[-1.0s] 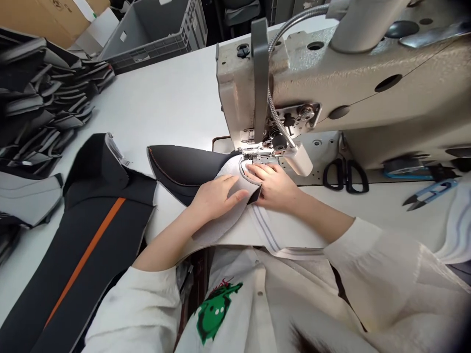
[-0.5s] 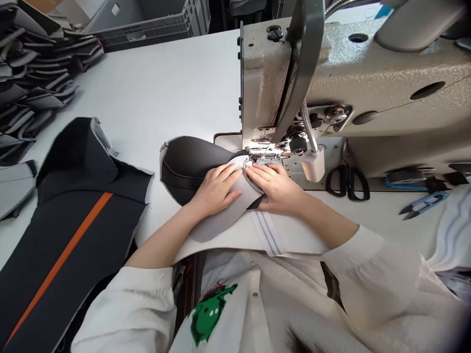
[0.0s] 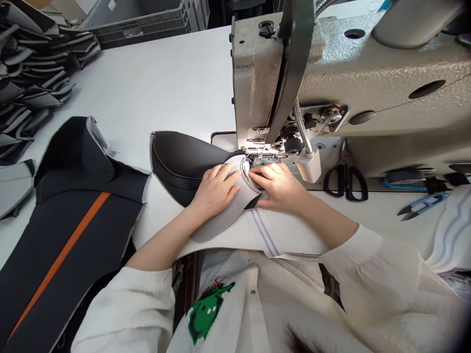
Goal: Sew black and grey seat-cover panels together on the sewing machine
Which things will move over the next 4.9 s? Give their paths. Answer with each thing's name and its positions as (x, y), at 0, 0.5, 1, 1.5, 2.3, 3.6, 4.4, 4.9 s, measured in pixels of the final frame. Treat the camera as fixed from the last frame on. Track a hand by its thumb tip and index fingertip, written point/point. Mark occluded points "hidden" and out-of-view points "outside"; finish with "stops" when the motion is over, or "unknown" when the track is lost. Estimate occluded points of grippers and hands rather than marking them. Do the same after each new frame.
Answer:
small curved black and grey seat-cover panel: (206, 178) (205, 177) (210, 165) (207, 159) (210, 157) (216, 132) (211, 131) (195, 168)
white tape with blue stripes: (262, 232) (260, 232) (272, 229) (272, 229) (278, 230) (276, 226) (277, 233) (284, 235)
left hand: (237, 187)/(240, 173) (240, 186)/(241, 171) (246, 174)/(249, 166) (257, 189)/(249, 170) (240, 186)/(253, 174) (231, 162)/(250, 164) (232, 161)/(246, 158) (236, 209)/(230, 202)
right hand: (252, 198)/(247, 176) (253, 194)/(242, 182) (265, 182)/(250, 174) (257, 186)/(256, 164) (261, 182)/(249, 169) (255, 180)/(251, 169) (261, 179)/(252, 172) (269, 186)/(263, 182)

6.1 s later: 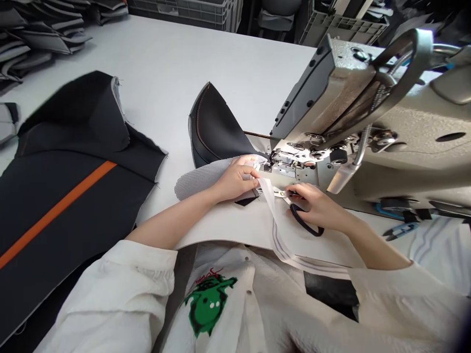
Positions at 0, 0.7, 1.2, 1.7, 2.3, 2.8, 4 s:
small curved black and grey seat-cover panel: (217, 157) (219, 156) (157, 134) (213, 194) (216, 202) (234, 217) (243, 214)
large black panel with orange stripe: (74, 194) (74, 194) (74, 194) (124, 230) (153, 221) (168, 224) (180, 227)
black-handled scissors: (294, 204) (324, 205) (340, 205) (357, 206) stops
left hand: (259, 181)/(260, 183) (263, 185)/(261, 179) (125, 138)/(127, 136) (182, 183)/(187, 181) (217, 153)/(218, 152) (248, 184)/(252, 166) (262, 173)/(264, 172)
right hand: (289, 208)/(284, 193) (324, 208)/(320, 196) (247, 210)/(234, 206) (244, 201)/(233, 185) (253, 194)/(250, 172) (254, 191)/(250, 171) (261, 217)/(255, 221)

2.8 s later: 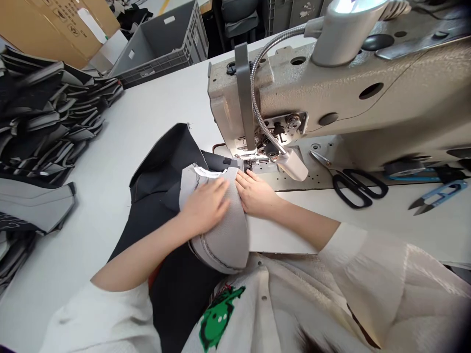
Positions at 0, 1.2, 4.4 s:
small curved black and grey seat-cover panel: (221, 226) (232, 220) (231, 198)
large black panel with orange stripe: (162, 245) (176, 244) (201, 244)
left hand: (222, 193)/(224, 175) (241, 176)/(245, 174) (243, 186)/(247, 168)
right hand: (238, 195)/(231, 178) (249, 219)/(247, 224) (260, 209)/(249, 203)

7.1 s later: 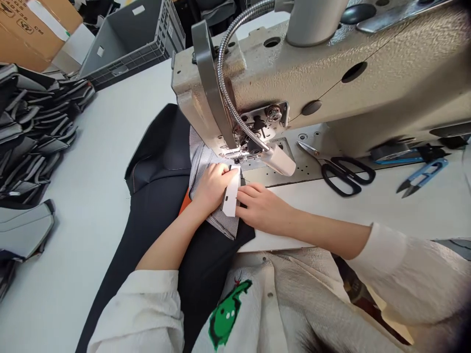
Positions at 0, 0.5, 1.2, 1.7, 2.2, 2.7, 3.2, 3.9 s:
small curved black and grey seat-cover panel: (212, 178) (215, 179) (214, 169) (213, 165) (217, 171) (216, 168) (215, 163) (212, 152)
large black panel with orange stripe: (166, 226) (169, 224) (172, 202) (169, 204) (164, 226) (166, 224) (167, 213) (158, 197)
white plastic retainer strip: (232, 192) (238, 196) (239, 178) (239, 172) (238, 173) (237, 175) (237, 171) (232, 161)
left hand: (229, 178)/(235, 174) (231, 184)/(237, 170) (235, 182)/(233, 176) (233, 186)/(235, 173) (229, 199)/(237, 196) (235, 198)/(235, 197) (233, 187)/(233, 188) (231, 171)/(235, 167)
right hand: (238, 210)/(232, 212) (247, 211)/(240, 206) (252, 199)/(246, 196) (246, 188)/(245, 189) (251, 190)/(250, 190) (247, 185)/(248, 191) (249, 192)/(242, 184) (246, 179)/(244, 169)

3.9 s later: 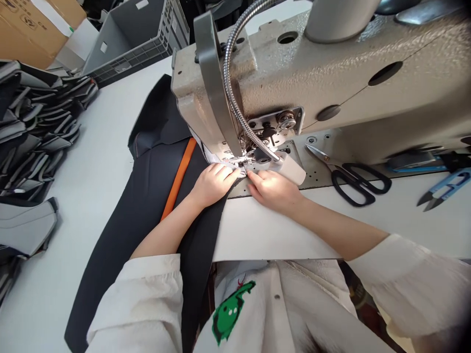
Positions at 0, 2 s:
small curved black and grey seat-cover panel: (215, 155) (192, 119)
large black panel with orange stripe: (158, 201) (147, 210)
left hand: (234, 175)/(238, 171) (232, 164)/(233, 169)

